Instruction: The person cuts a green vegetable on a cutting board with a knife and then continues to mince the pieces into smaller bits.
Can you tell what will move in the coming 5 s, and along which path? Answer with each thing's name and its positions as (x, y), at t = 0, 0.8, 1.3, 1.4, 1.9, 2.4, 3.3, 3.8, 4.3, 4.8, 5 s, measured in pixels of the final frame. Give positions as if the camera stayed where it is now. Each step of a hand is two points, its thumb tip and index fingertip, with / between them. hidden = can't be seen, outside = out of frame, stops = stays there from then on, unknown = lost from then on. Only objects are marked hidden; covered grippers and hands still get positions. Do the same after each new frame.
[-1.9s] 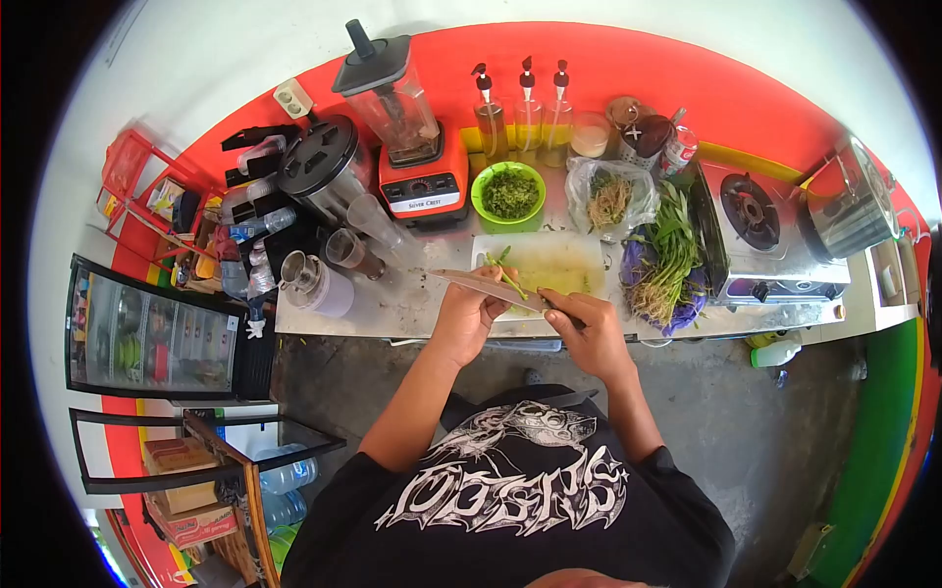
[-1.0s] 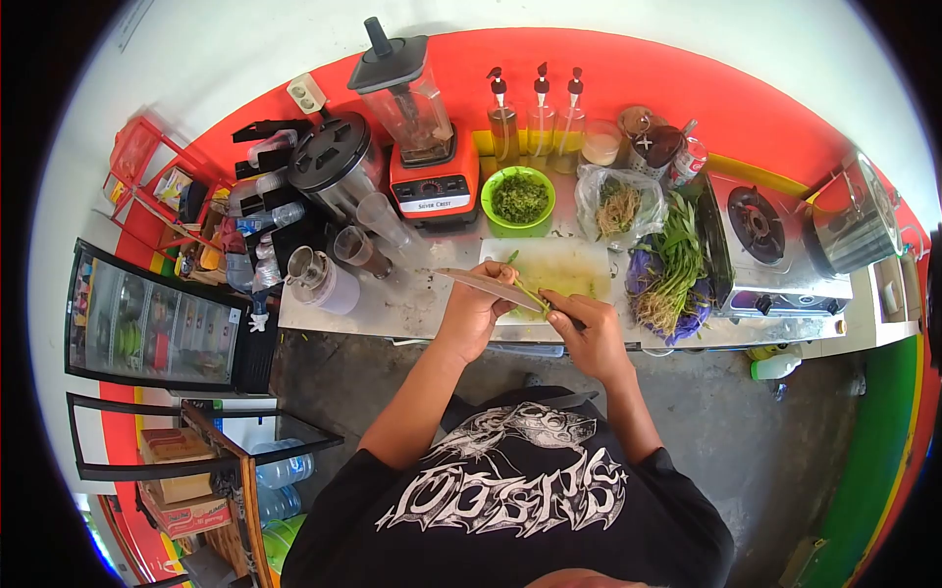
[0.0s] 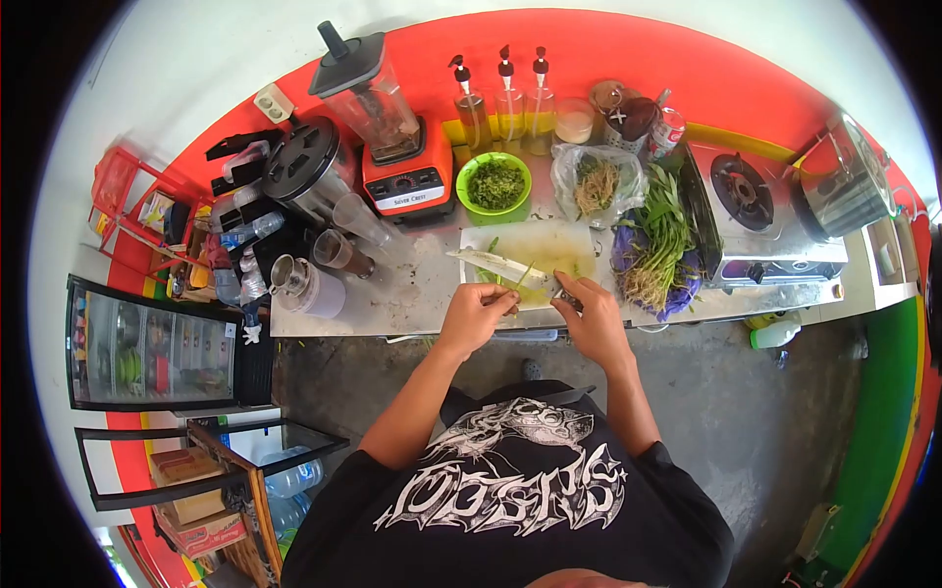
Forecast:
kitchen knife: (520, 272) (542, 267) (549, 277) (550, 275) (556, 267) (537, 272) (532, 274) (530, 269) stops
green vegetable stem: (518, 282) (494, 283) (495, 277) (495, 272) (513, 284) (527, 278) stops
left hand: (516, 293)/(519, 296) (488, 290)/(487, 291) (492, 276)/(487, 275) (490, 274)/(485, 270) (513, 284)/(512, 272) (516, 285)/(522, 273) (508, 286)/(519, 276) stops
right hand: (559, 299)/(561, 271) (566, 291)/(570, 274) (566, 307)/(571, 288) (565, 306)/(571, 285) (563, 294)/(566, 286) (544, 293)/(555, 304) (534, 297)/(545, 301) (535, 296)/(544, 298) (536, 300)/(543, 299) (530, 307)/(537, 305) (531, 299)/(538, 298)

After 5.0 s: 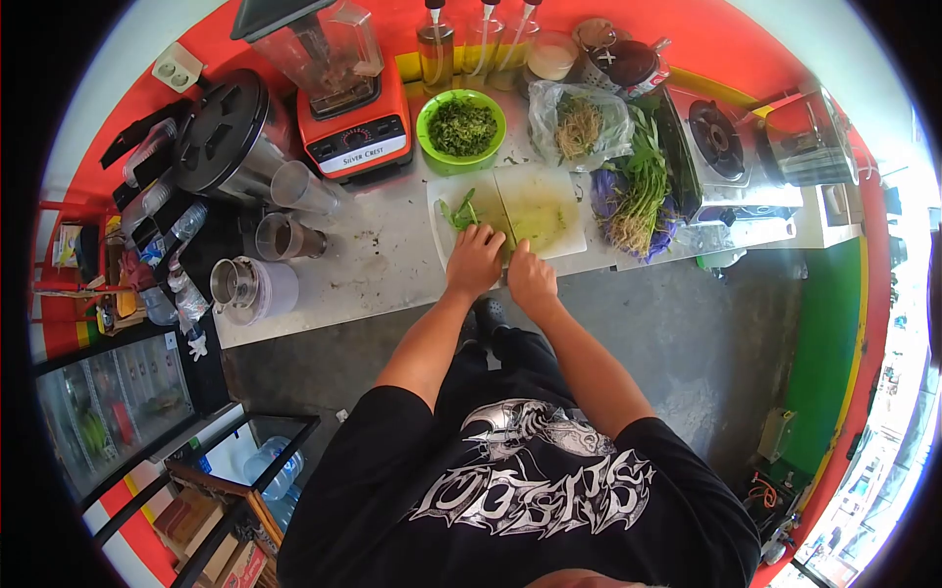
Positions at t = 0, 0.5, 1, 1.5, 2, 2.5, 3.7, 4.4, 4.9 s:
kitchen knife: (509, 220) (506, 216) (505, 222) (504, 223) (558, 219) (535, 225) (529, 221) stops
green vegetable stem: (506, 235) (505, 236) (505, 235) (503, 236) (524, 235) stops
left hand: (496, 249)/(501, 236) (497, 246)/(501, 237) (498, 241)/(501, 237) (493, 237)/(498, 234) (518, 234)/(520, 231) stops
right hand: (518, 255)/(525, 253) (516, 252)/(522, 246) (512, 263)/(519, 251) (514, 264)/(521, 252) (558, 248)/(566, 248) (542, 250)/(550, 254) (544, 248)/(548, 246) (540, 257)/(546, 254) (535, 253)/(545, 252)

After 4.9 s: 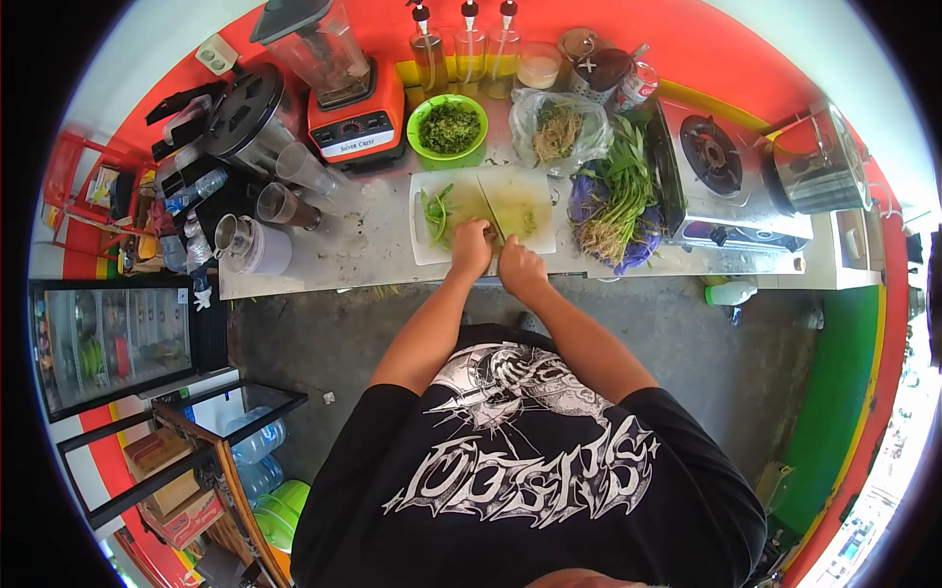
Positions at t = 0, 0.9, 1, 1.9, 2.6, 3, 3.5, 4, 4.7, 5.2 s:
kitchen knife: (495, 219) (490, 220) (490, 219) (530, 218) (528, 217) (516, 220) (512, 221) (511, 231) (505, 219) (504, 220)
green vegetable stem: hidden hidden hidden (435, 219) (473, 235) (491, 231) stops
left hand: (488, 232)/(489, 229) (491, 234)/(491, 230) (489, 236)/(491, 233) (432, 223)/(430, 217) (473, 240)/(473, 233) (474, 247)/(484, 233) (470, 250)/(485, 232) stops
right hand: (501, 248)/(513, 249) (504, 254)/(510, 249) (503, 249)/(510, 245) (532, 245)/(544, 247) (533, 253)/(544, 245) (520, 247)/(532, 248) (518, 247)/(531, 248) (513, 258)/(526, 258) (512, 248)/(524, 246) (510, 247)/(521, 246)

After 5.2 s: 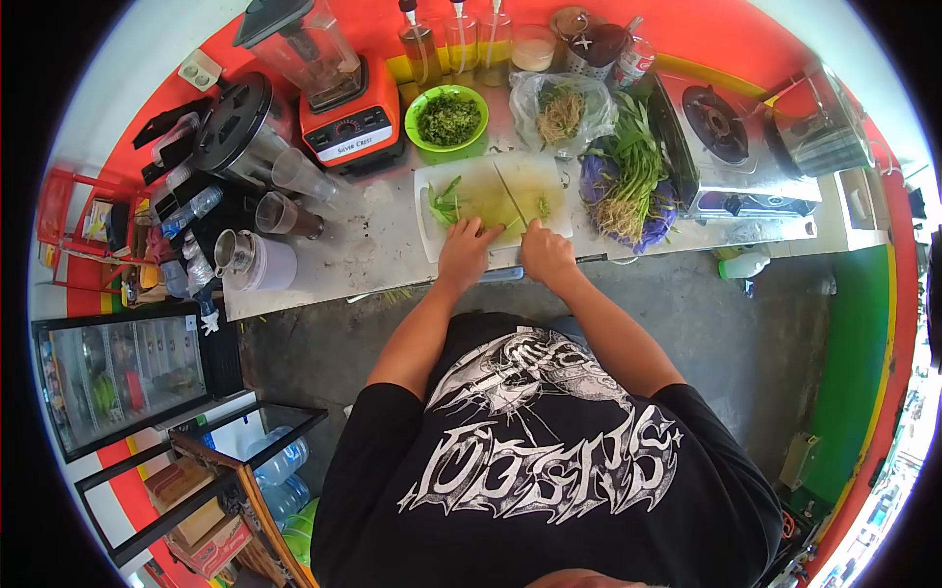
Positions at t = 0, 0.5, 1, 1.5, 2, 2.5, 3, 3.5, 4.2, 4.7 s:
right hand: (526, 234)/(536, 232) (528, 245)/(534, 237) (525, 249)/(532, 241) (527, 245)/(533, 237) (522, 241)/(528, 233) (519, 249)/(526, 241) (518, 244)/(524, 233) (515, 242)/(523, 232) (507, 236)/(520, 235) (508, 233)/(521, 231)

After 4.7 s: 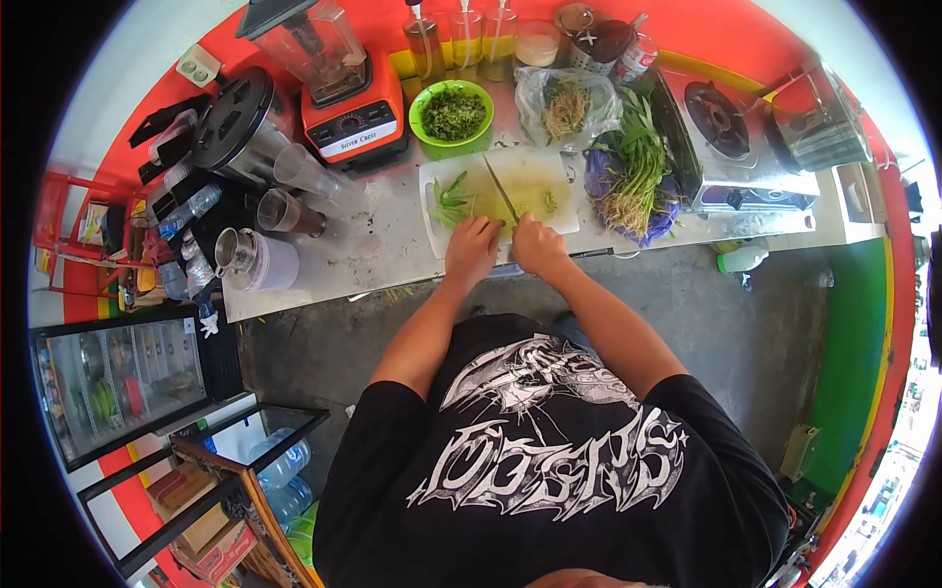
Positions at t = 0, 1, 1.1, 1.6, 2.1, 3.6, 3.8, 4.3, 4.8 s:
right hand: (516, 228)/(529, 226) (515, 242)/(525, 238) (513, 234)/(524, 231) (509, 238)/(522, 234) (515, 240)/(528, 238) (514, 236)/(528, 236) (518, 249)/(528, 243) (518, 242)/(526, 238) (511, 239)/(525, 236)

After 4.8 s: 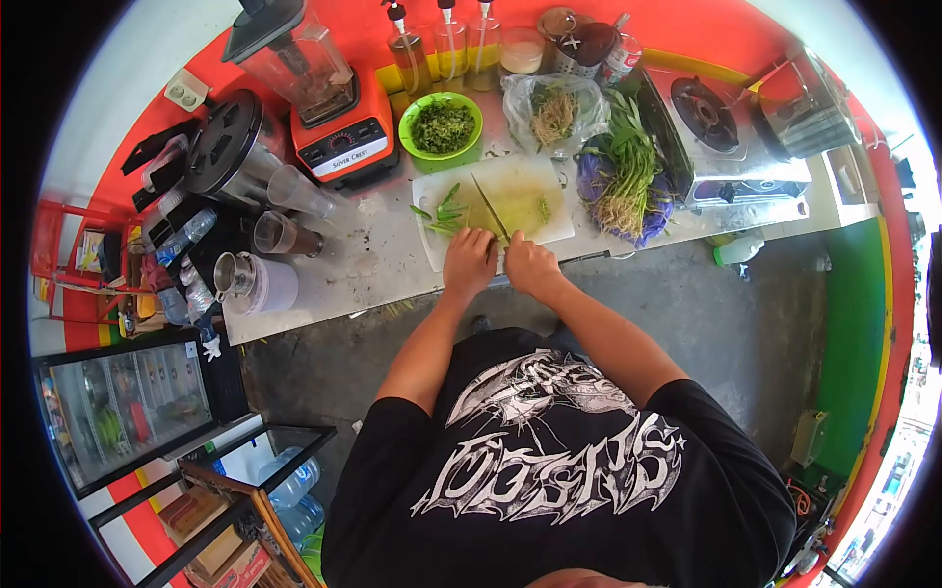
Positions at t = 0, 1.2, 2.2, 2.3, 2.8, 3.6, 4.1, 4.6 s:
kitchen knife: (496, 218) (492, 217) (489, 227) (487, 222) (490, 226) (528, 216) (518, 224) (512, 220)
right hand: (507, 248)/(521, 245) (507, 251)/(517, 245) (509, 264)/(516, 255) (510, 259)/(516, 247) (512, 259)/(516, 251) (540, 244)/(551, 242) (532, 250)/(545, 248) (525, 246)/(538, 241)

